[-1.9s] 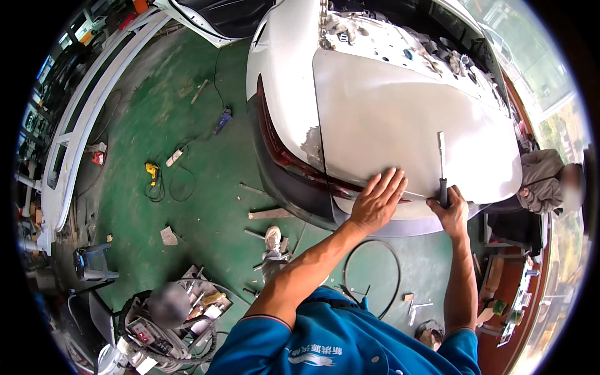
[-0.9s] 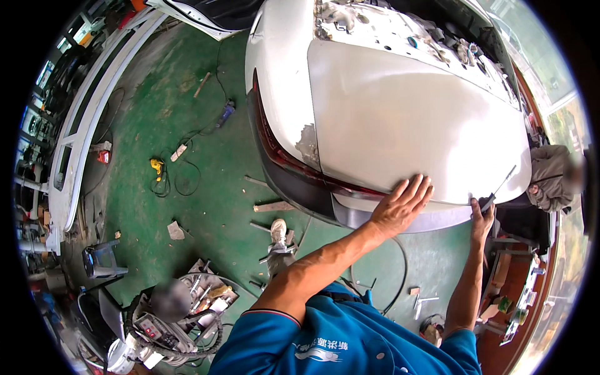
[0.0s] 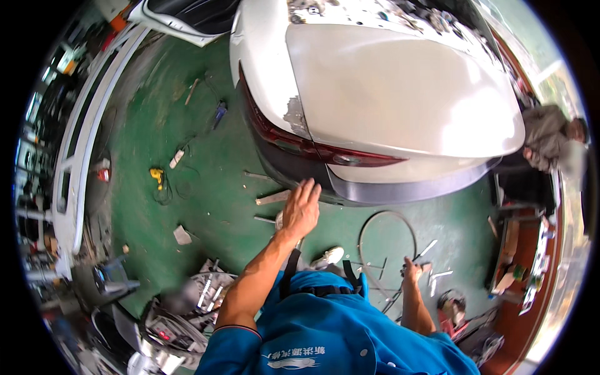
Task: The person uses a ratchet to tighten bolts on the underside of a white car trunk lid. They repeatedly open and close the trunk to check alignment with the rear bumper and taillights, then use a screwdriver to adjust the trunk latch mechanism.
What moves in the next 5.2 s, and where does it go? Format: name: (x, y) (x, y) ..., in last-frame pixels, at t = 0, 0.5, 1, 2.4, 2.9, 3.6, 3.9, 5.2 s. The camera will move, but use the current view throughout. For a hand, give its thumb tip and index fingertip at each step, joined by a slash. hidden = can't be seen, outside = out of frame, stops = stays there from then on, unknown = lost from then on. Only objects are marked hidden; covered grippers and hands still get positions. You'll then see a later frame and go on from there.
black-handled ratchet wrench: (419, 256) (342, 296) (308, 312) (319, 293) stops
left hand: (316, 205)/(317, 185) (298, 191)/(311, 179) (309, 178)/(323, 171) (301, 172)/(314, 158) (318, 141)/(309, 103) (318, 141)/(305, 100) stops
right hand: (407, 257)/(407, 262) (329, 294)/(328, 299) (294, 308)/(291, 314) (305, 294)/(305, 302) stops

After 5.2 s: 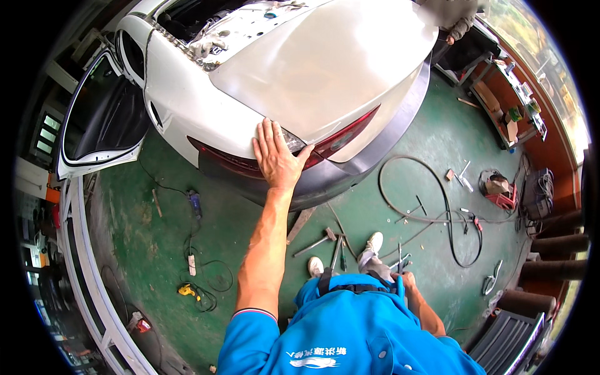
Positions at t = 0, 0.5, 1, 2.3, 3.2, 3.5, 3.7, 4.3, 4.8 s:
black-handled ratchet wrench: (400, 262) (400, 263) (398, 260) (397, 263) (395, 273) (391, 270) (390, 271) (399, 276) (400, 271)
left hand: (312, 145)/(274, 122) (312, 145)/(275, 122) (311, 145)/(275, 122) (308, 147)/(273, 121) (294, 145)/(266, 120) (292, 150)/(268, 122) (285, 155)/(270, 123) (281, 151)/(272, 122) (278, 149)/(273, 124)

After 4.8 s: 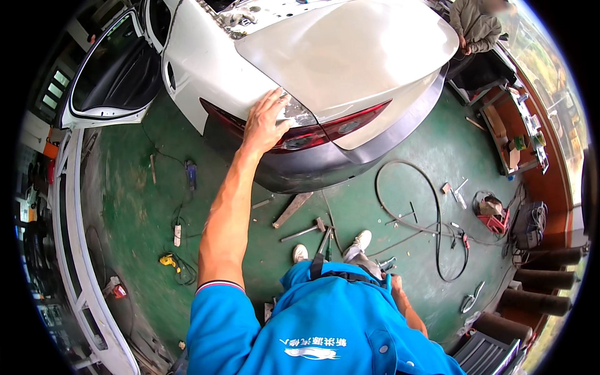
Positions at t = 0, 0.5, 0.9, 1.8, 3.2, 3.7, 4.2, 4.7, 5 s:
left hand: (289, 121)/(288, 97) (288, 122)/(287, 97) (280, 103)/(265, 83) (310, 132)/(291, 107) (305, 134)/(290, 107) (301, 133)/(290, 108) (300, 134)/(289, 108) (309, 126)/(290, 100) (314, 119)/(290, 93)

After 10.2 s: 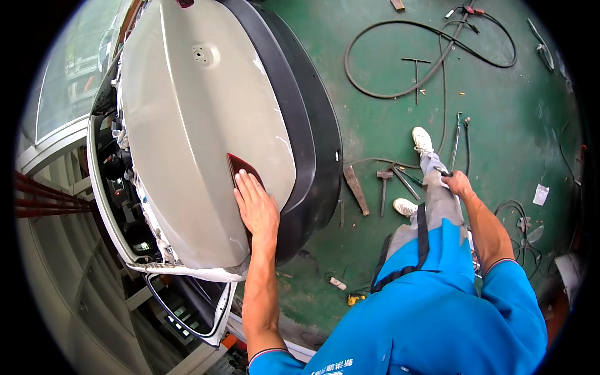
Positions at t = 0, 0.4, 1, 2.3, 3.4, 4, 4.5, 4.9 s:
black-handled ratchet wrench: (444, 174) (441, 163) (453, 153) (453, 152) (442, 212) (452, 205) (451, 199) (451, 205)
left hand: (270, 196)/(249, 174) (264, 181)/(245, 162) (259, 179)/(254, 168) (244, 213)/(232, 193) (216, 219)/(205, 206) (250, 245)/(220, 243) (254, 239)/(220, 246) unknown
right hand: (443, 179)/(451, 179) (441, 168)/(449, 168) (453, 157)/(460, 156) (453, 157)/(460, 155) (441, 219)/(450, 215) (455, 210)/(462, 207) (449, 204)/(459, 201) (452, 210)/(461, 207)

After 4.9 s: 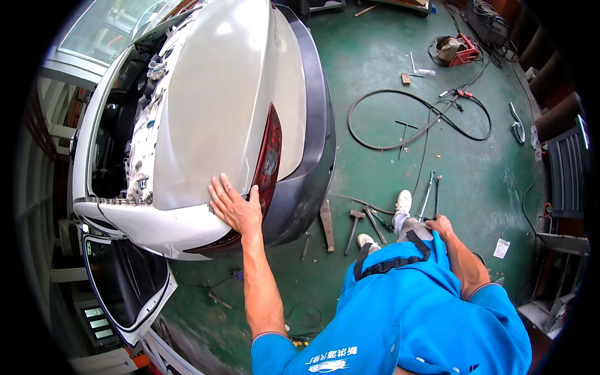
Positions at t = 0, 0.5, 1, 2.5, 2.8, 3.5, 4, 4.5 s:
black-handled ratchet wrench: (427, 219) (426, 218) (426, 219) (424, 220) (425, 220) (441, 212) (438, 163) (433, 144)
right hand: (428, 222)/(434, 223) (427, 222)/(432, 224) (426, 223)/(432, 224) (427, 223)/(434, 224) (427, 224)/(434, 224) (443, 212)/(445, 217) (438, 164)/(442, 168) (433, 144)/(437, 149)

